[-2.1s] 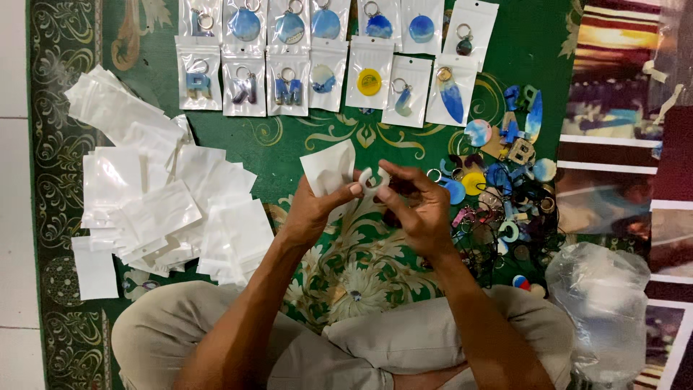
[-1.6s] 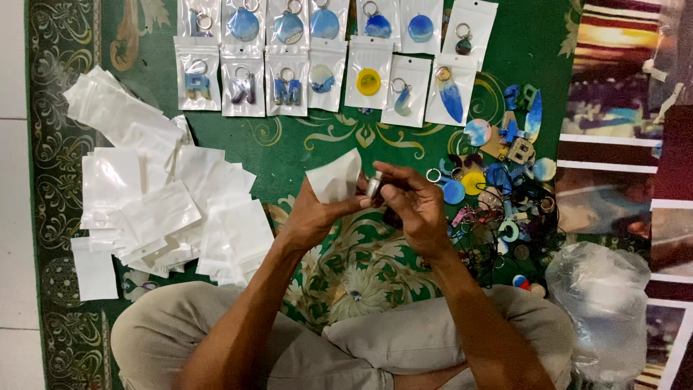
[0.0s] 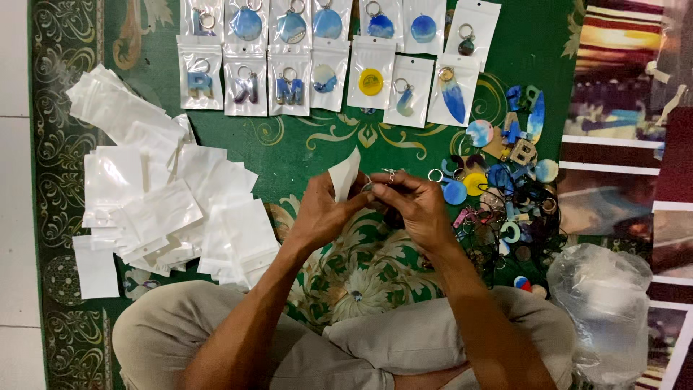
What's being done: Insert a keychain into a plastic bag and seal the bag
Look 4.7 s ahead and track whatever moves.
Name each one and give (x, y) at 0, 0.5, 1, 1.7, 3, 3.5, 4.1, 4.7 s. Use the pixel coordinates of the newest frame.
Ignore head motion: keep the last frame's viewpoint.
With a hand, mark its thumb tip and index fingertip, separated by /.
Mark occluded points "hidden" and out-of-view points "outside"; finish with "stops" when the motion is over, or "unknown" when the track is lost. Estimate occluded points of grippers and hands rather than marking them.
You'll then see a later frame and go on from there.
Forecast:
letter C keychain: (374, 186) (375, 194) (376, 195) (376, 193) (399, 171) (352, 200) (351, 205) (362, 185)
small white zip bag: (345, 174) (345, 176) (346, 176) (341, 174) (356, 180) (312, 178) (324, 187) (340, 158)
left hand: (368, 197)/(366, 190) (369, 196)/(367, 190) (370, 202)/(369, 193) (367, 195)/(367, 187) (387, 202)/(362, 157) (264, 149)/(320, 162) (293, 159)/(339, 172) (344, 170)/(348, 171)
right hand: (373, 189)/(371, 178) (398, 170)/(388, 173) (414, 163)/(393, 169) (424, 162)/(392, 164) (410, 171)/(417, 143) (357, 215)/(362, 197) (349, 213)/(352, 185) (363, 194)/(370, 189)

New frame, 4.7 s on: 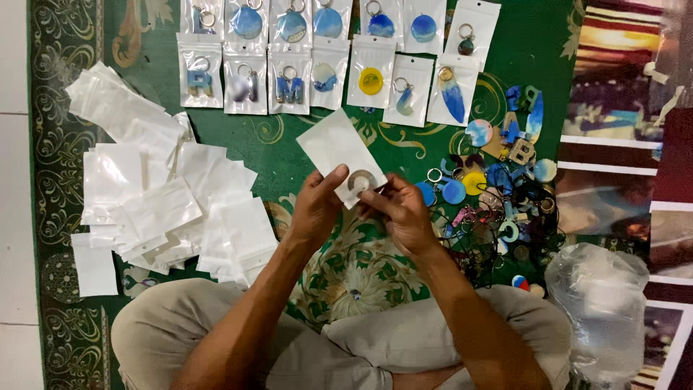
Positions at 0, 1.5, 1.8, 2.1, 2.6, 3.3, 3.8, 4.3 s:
letter C keychain: (362, 183) (345, 175) (330, 168) (333, 166) (328, 164) (381, 216) (373, 217) (372, 217)
small white zip bag: (340, 156) (349, 184) (338, 176) (339, 174) (336, 169) (383, 201) (374, 201) (372, 202)
left hand: (344, 168)/(348, 169) (349, 175)/(381, 179) (334, 167)/(366, 168) (345, 167)/(362, 166) (347, 171)/(361, 153) (382, 190)/(384, 182) (358, 172)/(352, 198) (360, 172)/(348, 200)
right hand: (363, 193)/(369, 187) (354, 190)/(360, 197) (345, 192)/(357, 188) (350, 191)/(354, 184) (363, 192)/(355, 204) (390, 172)/(394, 186) stops

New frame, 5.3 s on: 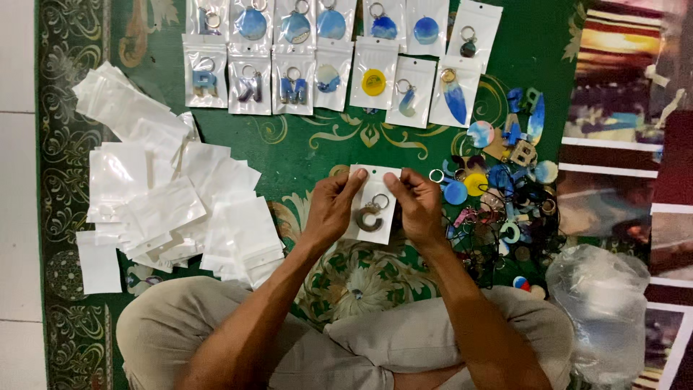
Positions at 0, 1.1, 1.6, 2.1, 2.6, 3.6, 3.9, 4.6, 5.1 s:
letter C keychain: (369, 219) (250, 141) (208, 146) stops
small white zip bag: (372, 204) (262, 122) (242, 120) (242, 120) (265, 140) (211, 119) (208, 127) stops
small white zip bag: hidden (270, 224) (270, 224) (279, 234) (298, 253) (364, 259) (367, 251) (364, 199) (380, 190)
left hand: (363, 172)/(352, 204) (250, 201)/(230, 156) (220, 190)/(204, 151) (238, 185)/(245, 170) (259, 164)/(257, 145) (227, 131)/(197, 126) (272, 143)/(248, 125) (360, 190)/(354, 193) (361, 183)/(371, 181)
right hand: (385, 174)/(387, 191) (267, 115)/(270, 117) (239, 166)/(255, 149) (270, 216)/(275, 214) (303, 238)/(306, 234) (383, 247)/(382, 262) (391, 241)/(389, 255) (377, 231)/(378, 231) (413, 228)/(406, 216)

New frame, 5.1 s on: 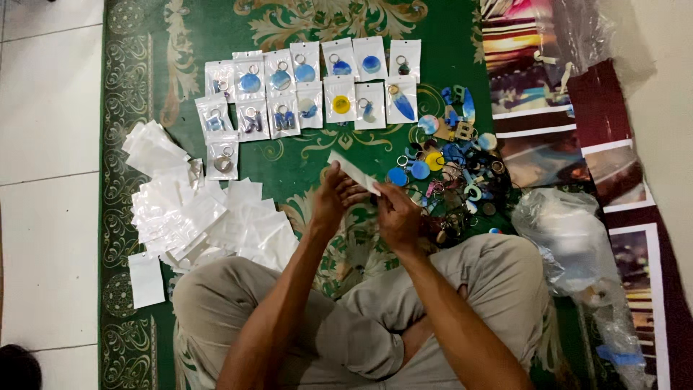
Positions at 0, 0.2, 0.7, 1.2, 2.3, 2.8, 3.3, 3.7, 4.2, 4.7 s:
small white zip bag: (354, 173) (355, 168) (352, 182) (354, 183) (349, 195) (353, 189) (365, 196) (331, 181) (339, 186) (346, 183)
round blue keychain: (420, 170) (420, 170) (420, 170) (420, 170) (420, 170) (420, 170) (420, 170) (420, 170) (423, 174) (370, 198)
left hand: (338, 167)/(351, 176) (334, 174)/(344, 176) (356, 176)/(349, 180) (367, 185)/(360, 189) (364, 192)/(360, 206) (370, 194)/(366, 191) (384, 203)/(373, 209) (343, 177)/(337, 188) (350, 194)/(348, 192) (369, 200)/(359, 190)
right hand: (382, 190)/(374, 182) (384, 190)/(377, 178) (387, 189)/(385, 176) (378, 200)/(382, 204) (377, 200)/(367, 191) (372, 202)/(370, 199) (376, 202)/(371, 197) (398, 176)/(404, 163) (419, 168)/(417, 164) (372, 190)/(369, 196)

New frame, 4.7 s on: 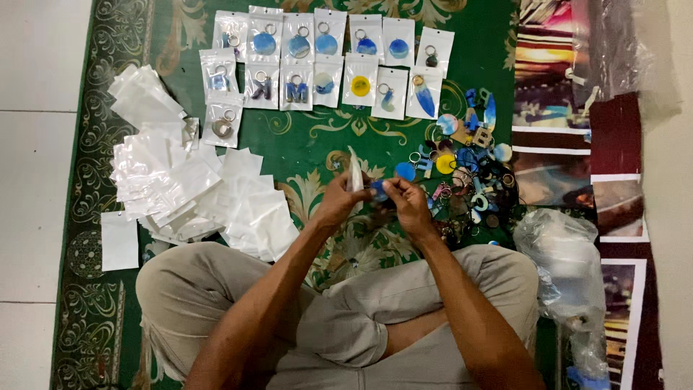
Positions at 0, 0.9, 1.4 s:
left hand: (377, 193)/(367, 181) (365, 181)/(365, 178) (366, 182)/(365, 179)
right hand: (383, 183)/(378, 189) (385, 190)/(382, 171) (385, 193)/(382, 171)

